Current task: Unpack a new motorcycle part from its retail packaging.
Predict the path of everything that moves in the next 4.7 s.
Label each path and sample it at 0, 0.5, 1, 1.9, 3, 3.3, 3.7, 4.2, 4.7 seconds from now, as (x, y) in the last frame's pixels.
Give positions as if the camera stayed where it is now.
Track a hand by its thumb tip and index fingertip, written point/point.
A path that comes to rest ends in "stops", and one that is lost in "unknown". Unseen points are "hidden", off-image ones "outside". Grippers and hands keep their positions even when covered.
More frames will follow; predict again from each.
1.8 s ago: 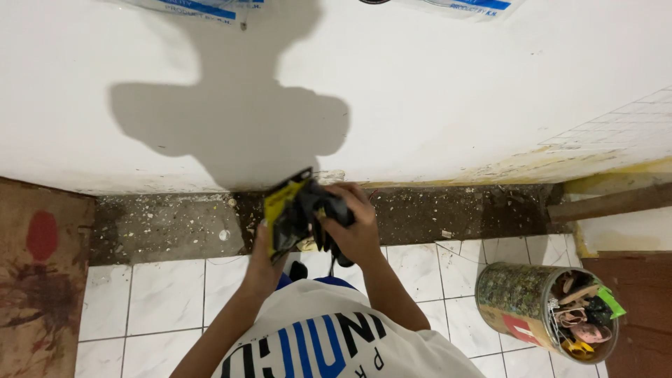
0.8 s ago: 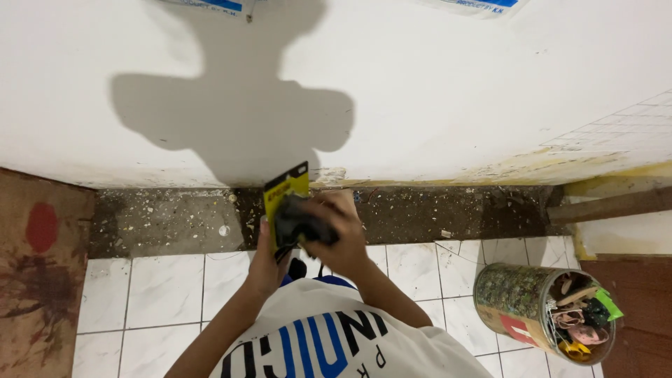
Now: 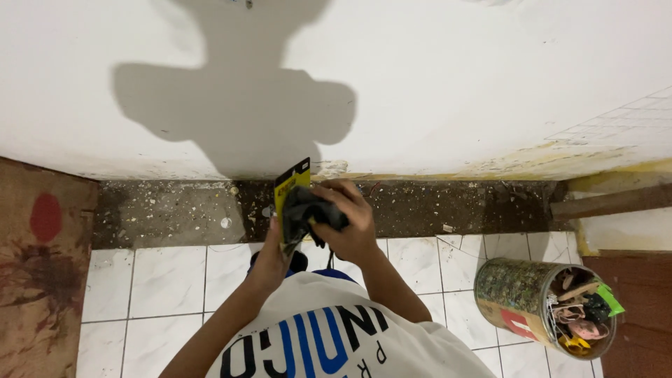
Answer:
yellow and black brake pad blister pack: (286, 202) (283, 200) (280, 201) (279, 203) (269, 203) (285, 217) (284, 216) (289, 214) (290, 209)
dark gray cloth: (312, 215) (301, 230) (297, 241) (291, 247) (295, 244) (312, 214) (313, 217) (324, 212) (325, 210)
left hand: (274, 207)/(286, 200) (295, 245)/(287, 215) (261, 201)/(294, 203) (257, 211)/(289, 204) (276, 238)/(262, 209) (277, 235)/(296, 217) (268, 228)/(295, 214) (269, 226)/(294, 219) (288, 239)/(279, 212)
right hand: (309, 217)/(310, 191) (294, 243)/(292, 211) (293, 248)/(287, 225) (290, 263)/(281, 235) (290, 255)/(286, 228) (309, 217)/(314, 192) (309, 224)/(312, 198) (320, 218)/(323, 193) (320, 212)/(324, 187)

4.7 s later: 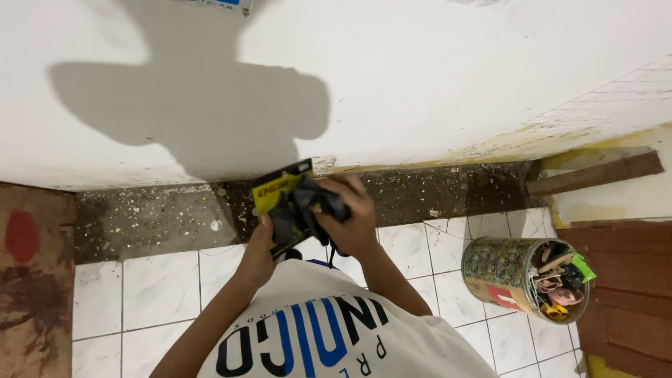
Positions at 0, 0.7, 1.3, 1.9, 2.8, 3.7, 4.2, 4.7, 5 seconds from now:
yellow and black brake pad blister pack: (281, 207) (260, 195) (256, 188) (248, 189) (259, 189) (271, 191) (273, 203) (275, 204) (277, 209)
dark gray cloth: (319, 206) (310, 211) (292, 241) (300, 218) (307, 212) (290, 235) (298, 211) (320, 200) (306, 211)
left hand: (282, 237)/(271, 210) (226, 206)/(260, 198) (227, 192)/(267, 182) (212, 222)/(242, 166) (223, 196)/(265, 167) (234, 211)/(275, 194) (241, 201)/(271, 200) (237, 214)/(278, 203) (250, 210)/(278, 205)
right hand: (314, 207)/(317, 183) (303, 217)/(304, 191) (289, 251)/(278, 223) (300, 228)/(297, 200) (306, 218)/(307, 192) (286, 239)/(286, 208) (294, 221)/(296, 194) (311, 204)/(315, 181) (300, 221)/(304, 194)

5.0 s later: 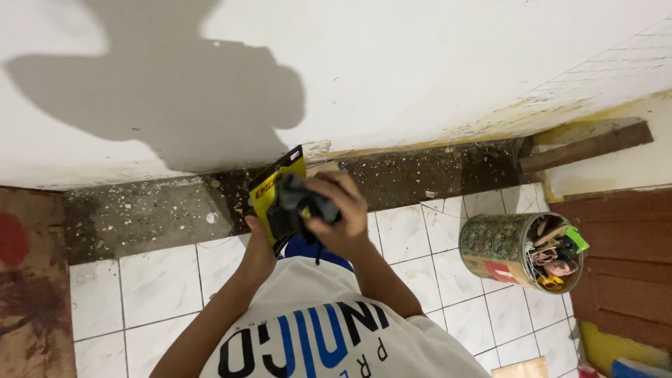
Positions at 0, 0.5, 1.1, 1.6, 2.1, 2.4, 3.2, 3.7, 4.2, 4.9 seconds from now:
yellow and black brake pad blister pack: (274, 202) (273, 199) (284, 192) (287, 192) (285, 197) (270, 187) (265, 182) (260, 180) (267, 184) (274, 193)
dark gray cloth: (306, 205) (317, 199) (302, 226) (309, 214) (316, 208) (295, 234) (318, 206) (311, 217) (324, 206) (325, 208)
left hand: (247, 204)/(275, 198) (242, 209)/(272, 202) (255, 203)/(280, 203) (266, 205)/(284, 206) (260, 210)/(287, 211) (232, 199)/(273, 190) (223, 208)/(264, 178) (204, 213)/(260, 151) (230, 206)/(264, 189) (238, 199)/(267, 195)
right hand: (299, 215)/(302, 187) (306, 211)/(310, 183) (297, 238)/(299, 207) (306, 230)/(305, 197) (305, 214)/(312, 187) (290, 243)/(295, 213) (307, 209)/(315, 186) (303, 230)/(305, 202) (316, 207)/(324, 184) (314, 209)/(323, 186)

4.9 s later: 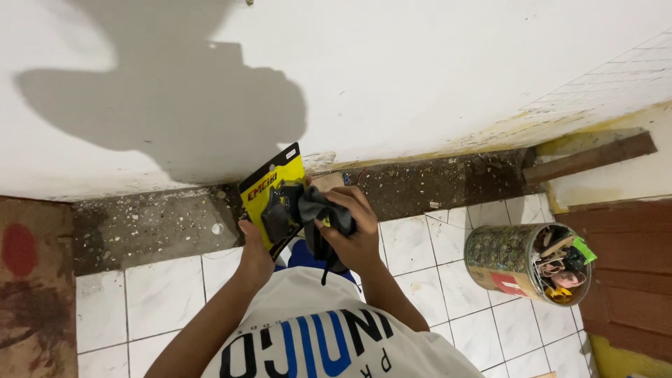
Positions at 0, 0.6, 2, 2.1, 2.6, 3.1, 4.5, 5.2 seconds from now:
dark gray cloth: (324, 216) (322, 215) (302, 241) (304, 238) (306, 237) (305, 238) (317, 215) (310, 226)
left hand: (239, 209)/(267, 205) (239, 209)/(273, 199) (244, 197)/(278, 188) (251, 193)/(280, 191) (243, 199)/(277, 196) (238, 207)/(276, 197) (247, 206)/(277, 204) (244, 199)/(277, 194)
right hand: (314, 218)/(322, 195) (312, 218)/(321, 194) (295, 248)/(295, 220) (298, 245)/(298, 218) (302, 247)/(298, 220) (302, 250)/(297, 223) (310, 218)/(314, 194) (304, 236)/(304, 209)

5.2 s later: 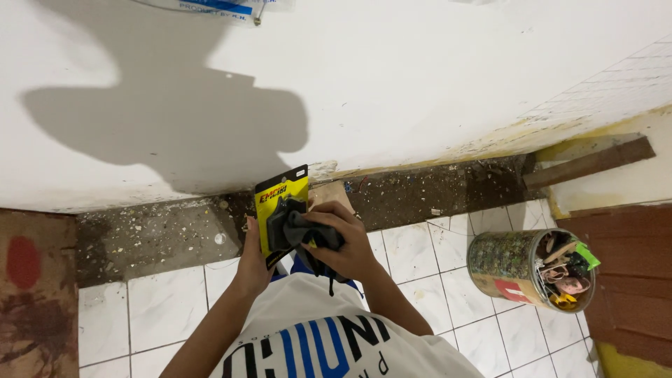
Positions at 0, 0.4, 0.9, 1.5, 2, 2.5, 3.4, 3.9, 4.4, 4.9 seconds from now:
dark gray cloth: (311, 234) (309, 233) (308, 235) (310, 222) (302, 237) (304, 240) (307, 234) (301, 254) stops
left hand: (245, 209)/(278, 203) (244, 205)/(275, 199) (240, 211)/(274, 200) (241, 211)/(276, 202) (241, 199)/(278, 195) (244, 200)/(277, 196) (277, 223)/(281, 209) (261, 199)/(282, 194) stops
right hand: (304, 244)/(304, 218) (304, 245)/(303, 218) (304, 245)/(302, 218) (303, 232)/(307, 204) (298, 250)/(295, 224) (298, 254)/(294, 228) (299, 246)/(297, 219) (298, 268)/(290, 243) stops

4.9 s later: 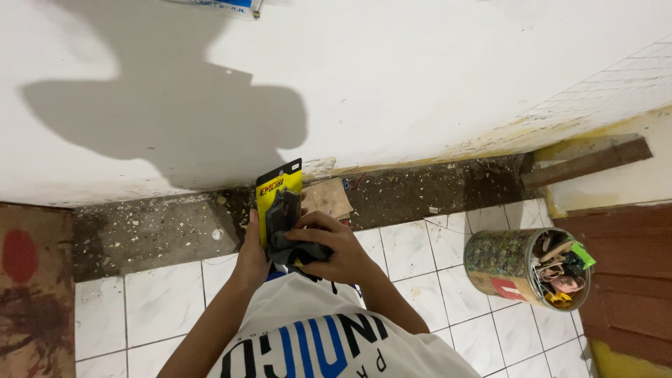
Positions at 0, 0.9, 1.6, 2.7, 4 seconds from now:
dark gray cloth: (299, 249) (298, 249) (298, 249) (299, 231) (298, 242)
right hand: (295, 262)/(288, 238) (295, 263)/(286, 239) (296, 261)/(287, 237) (297, 251)/(293, 223) (293, 253)/(290, 226)

